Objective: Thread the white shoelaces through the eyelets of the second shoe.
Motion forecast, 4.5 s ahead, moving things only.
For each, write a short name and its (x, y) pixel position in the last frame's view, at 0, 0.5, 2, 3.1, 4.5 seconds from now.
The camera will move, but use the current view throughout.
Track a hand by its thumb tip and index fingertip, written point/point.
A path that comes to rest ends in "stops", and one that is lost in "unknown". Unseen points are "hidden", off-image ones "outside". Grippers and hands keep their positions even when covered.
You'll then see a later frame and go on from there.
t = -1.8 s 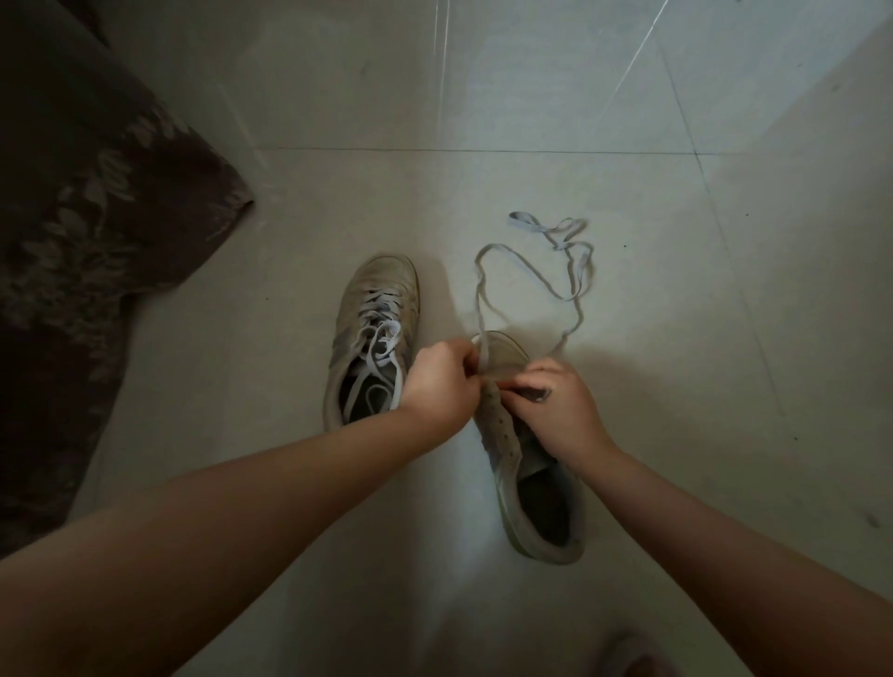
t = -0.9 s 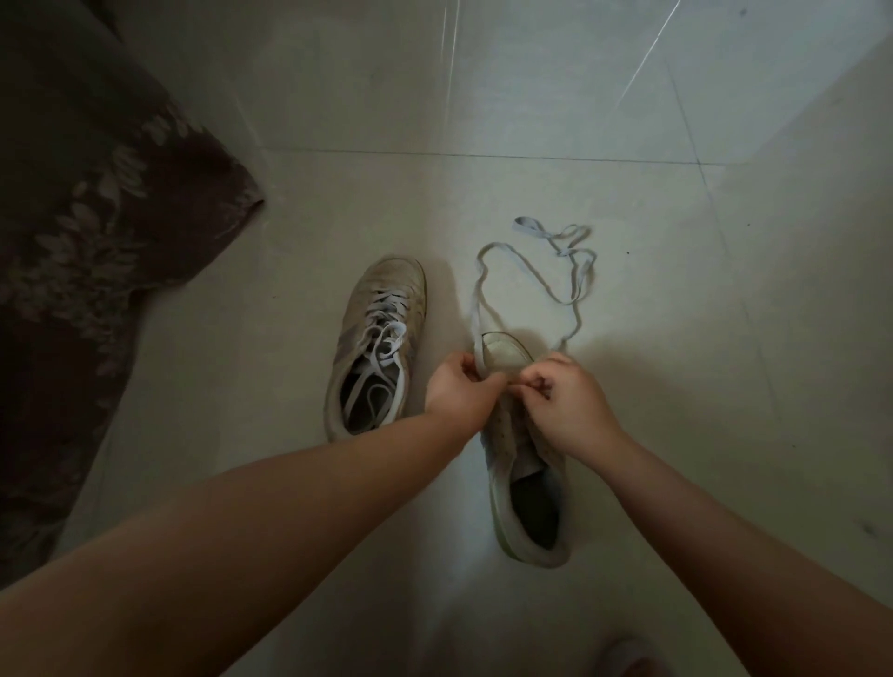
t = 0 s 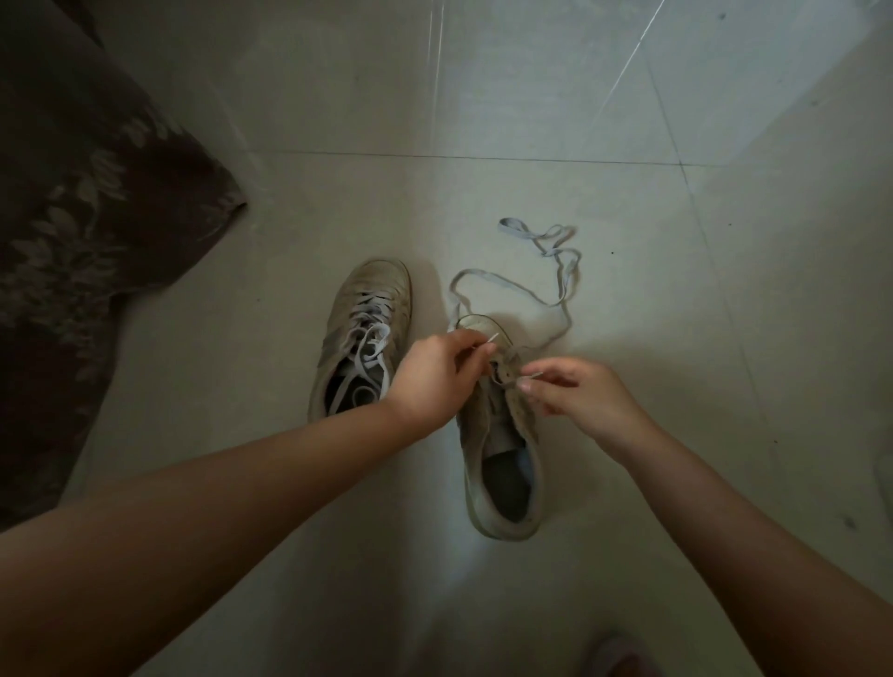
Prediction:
off-white sneaker being laced: (500, 430) (500, 430) (500, 430) (476, 433) (474, 429)
white shoelace: (541, 286) (540, 286) (542, 287) (526, 291) (507, 313)
left hand: (490, 342)/(492, 348) (502, 342)/(508, 327) (500, 354)/(489, 344) (490, 374)/(504, 284) (483, 368)/(471, 303)
right hand: (519, 387)/(517, 374) (506, 352)/(501, 341) (499, 375)/(484, 356) (477, 396)/(494, 410) (470, 364)/(500, 393)

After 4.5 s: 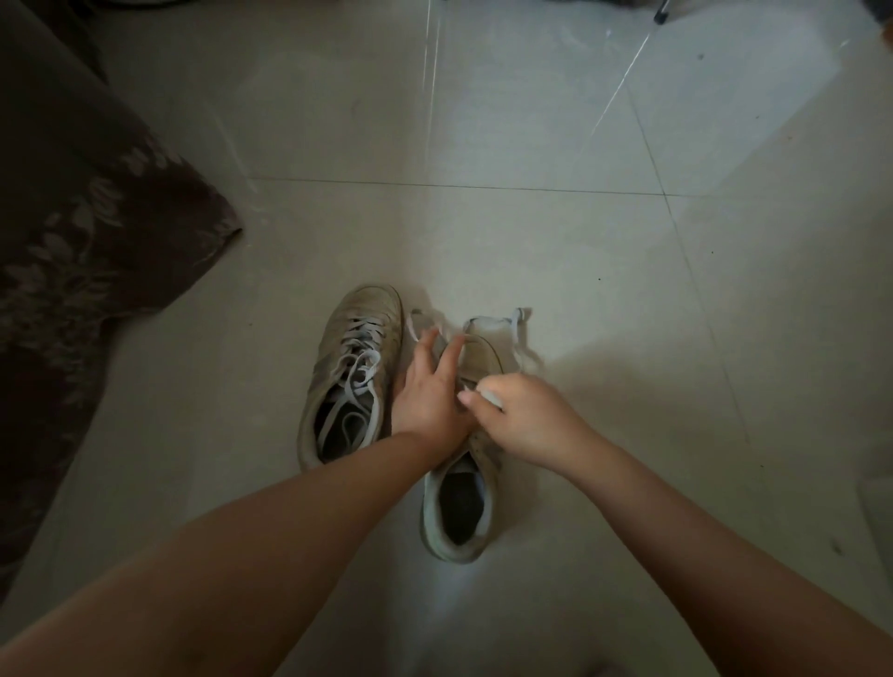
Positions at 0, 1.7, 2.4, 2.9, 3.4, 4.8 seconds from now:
off-white sneaker being laced: (463, 455) (482, 441) (484, 390) (480, 390) (482, 396) (488, 406)
white shoelace: (495, 342) (487, 381) (498, 370) (501, 378) (492, 358) (500, 376)
left hand: (472, 393)/(461, 329) (498, 442)/(492, 396) (487, 396)/(489, 361) (482, 416)/(507, 378) (507, 425)/(511, 409) (496, 412)/(459, 323)
right hand: (458, 392)/(489, 421) (479, 349)/(505, 374) (535, 357)/(545, 386) (529, 410)/(545, 419) (469, 358)/(482, 379) (489, 368)/(500, 398)

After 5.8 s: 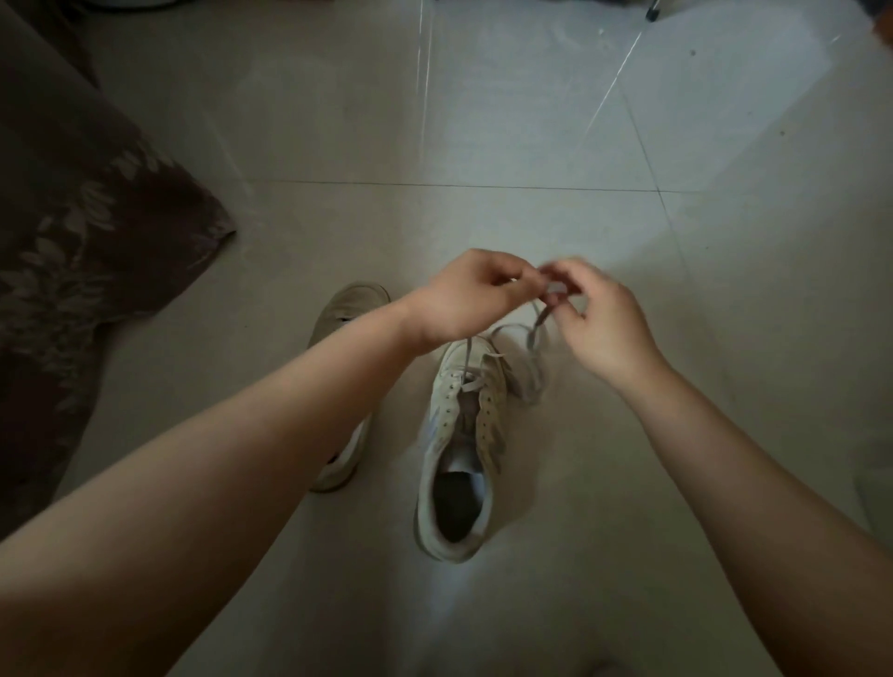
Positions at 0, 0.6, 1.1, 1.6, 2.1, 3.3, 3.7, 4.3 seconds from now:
white shoelace: (527, 328) (533, 350) (528, 339) (527, 343) (517, 346) (494, 358) (502, 350) (503, 348)
left hand: (540, 276)/(550, 299) (560, 388)/(548, 376) (501, 395)/(486, 397) (480, 395)/(484, 390) (481, 393)/(486, 384) (487, 410)/(454, 416) (495, 398)/(490, 407) (505, 405)/(497, 386)
right hand: (545, 291)/(541, 269) (561, 274)/(551, 292) (512, 377)/(510, 380) (515, 385)/(516, 386) (493, 394)/(504, 390) (496, 393)/(517, 347) (502, 392)/(521, 352) (498, 390)/(511, 362)

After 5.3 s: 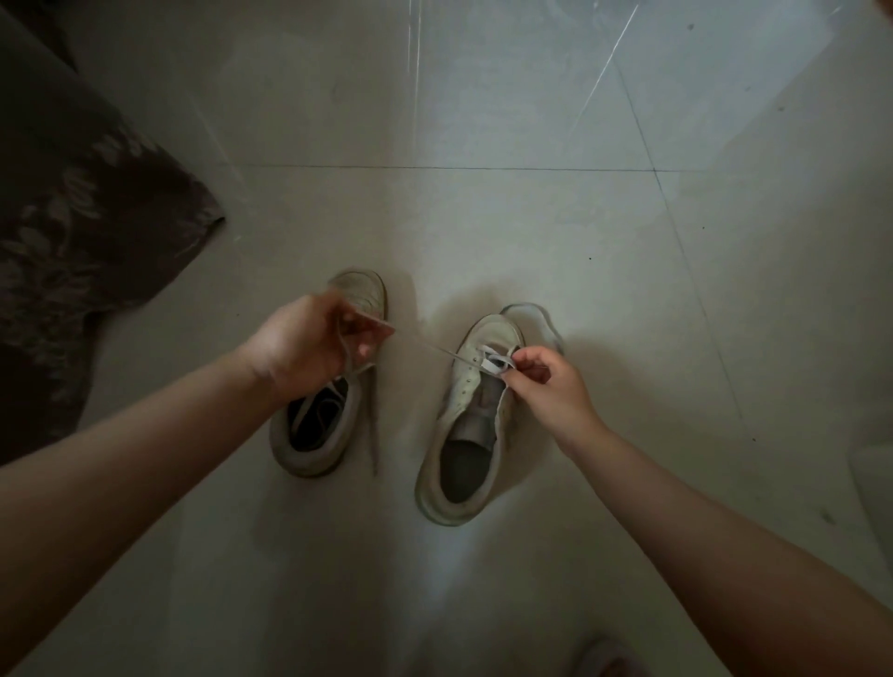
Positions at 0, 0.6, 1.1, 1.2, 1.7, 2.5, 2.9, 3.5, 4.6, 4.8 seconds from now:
white shoelace: (467, 359) (492, 357) (499, 356) (498, 357) (479, 364) (477, 363) (458, 373) (454, 338) (446, 380) (447, 379)
left hand: (355, 307)/(366, 319) (486, 382)/(466, 366) (469, 374)/(459, 387) (468, 378)/(460, 389) (439, 400)/(425, 418) (444, 438)/(418, 451) (453, 334)/(447, 303) (433, 371)/(433, 372) (426, 373)/(421, 376) (431, 360)/(432, 361)
right hand: (500, 369)/(507, 361) (493, 340)/(509, 367) (493, 339)/(498, 366) (468, 375)/(494, 368) (518, 356)/(518, 356) (513, 342)/(491, 331) (491, 315)/(480, 314) (470, 387)/(472, 389) (463, 376)/(463, 379) (464, 380)/(460, 381)

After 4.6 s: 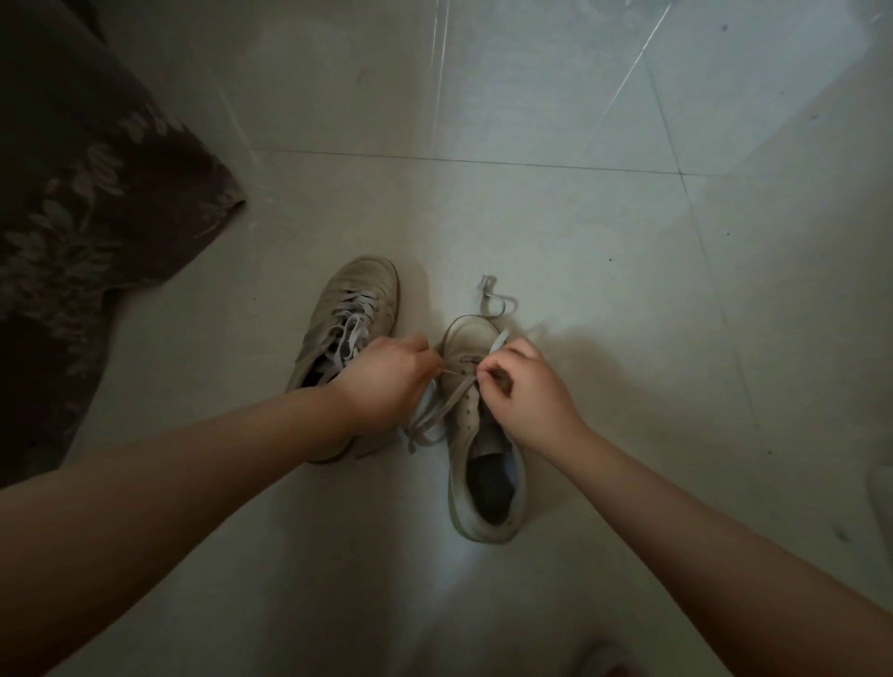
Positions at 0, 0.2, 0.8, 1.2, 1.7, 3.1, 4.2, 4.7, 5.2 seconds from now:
off-white sneaker being laced: (483, 427) (483, 428) (482, 428) (481, 430) (478, 431) (475, 421) (461, 416) stops
white shoelace: (460, 374) (462, 373) (468, 369) (465, 370) (463, 370) (493, 364) (496, 367) (488, 374) (490, 378)
left hand: (441, 366)/(435, 369) (447, 353)/(447, 355) (439, 361)/(454, 358) (441, 353)/(451, 362) (443, 375)/(420, 384) (494, 363)/(475, 382) (471, 377)/(472, 335) (458, 378)/(459, 322) (461, 378)/(457, 327)
right hand: (478, 371)/(478, 374) (479, 376)/(474, 376) (474, 379)/(470, 366) (467, 382)/(463, 368) (470, 381)/(469, 387) (503, 394)/(509, 409) (590, 322)/(598, 351) (589, 398)/(589, 428) (503, 331)/(517, 352)

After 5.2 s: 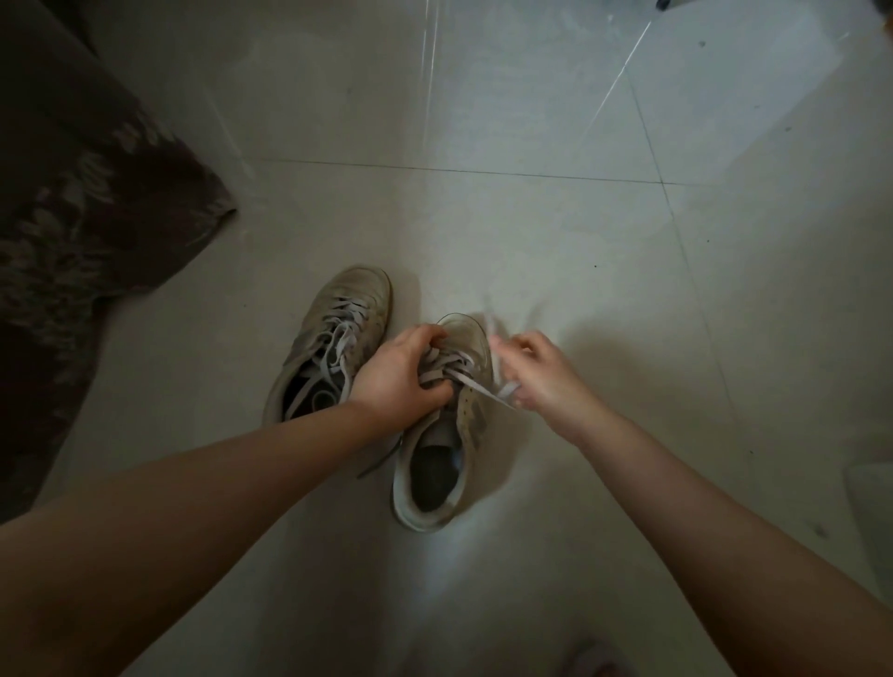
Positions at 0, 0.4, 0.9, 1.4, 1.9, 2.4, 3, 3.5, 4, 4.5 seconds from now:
white shoelace: (477, 382) (473, 381) (474, 388) (488, 342) (489, 338) (480, 365) (478, 367) (480, 368) (459, 376) (445, 376)
left hand: (450, 383)/(445, 332) (445, 376)/(445, 330) (443, 373)/(443, 333) (520, 391)/(521, 394) (477, 316)/(498, 325) (447, 381)/(443, 382) (458, 378)/(462, 370) (461, 382)/(468, 376) (414, 338)/(431, 337) (405, 332)/(397, 327)
right hand: (489, 336)/(504, 357) (531, 403)/(536, 414) (514, 414)/(519, 438) (529, 288)/(494, 310) (465, 375)/(463, 381) (494, 373)/(493, 365) (481, 375)/(489, 364) (469, 380)/(487, 366) (473, 385)/(495, 361) (466, 390)/(496, 385)

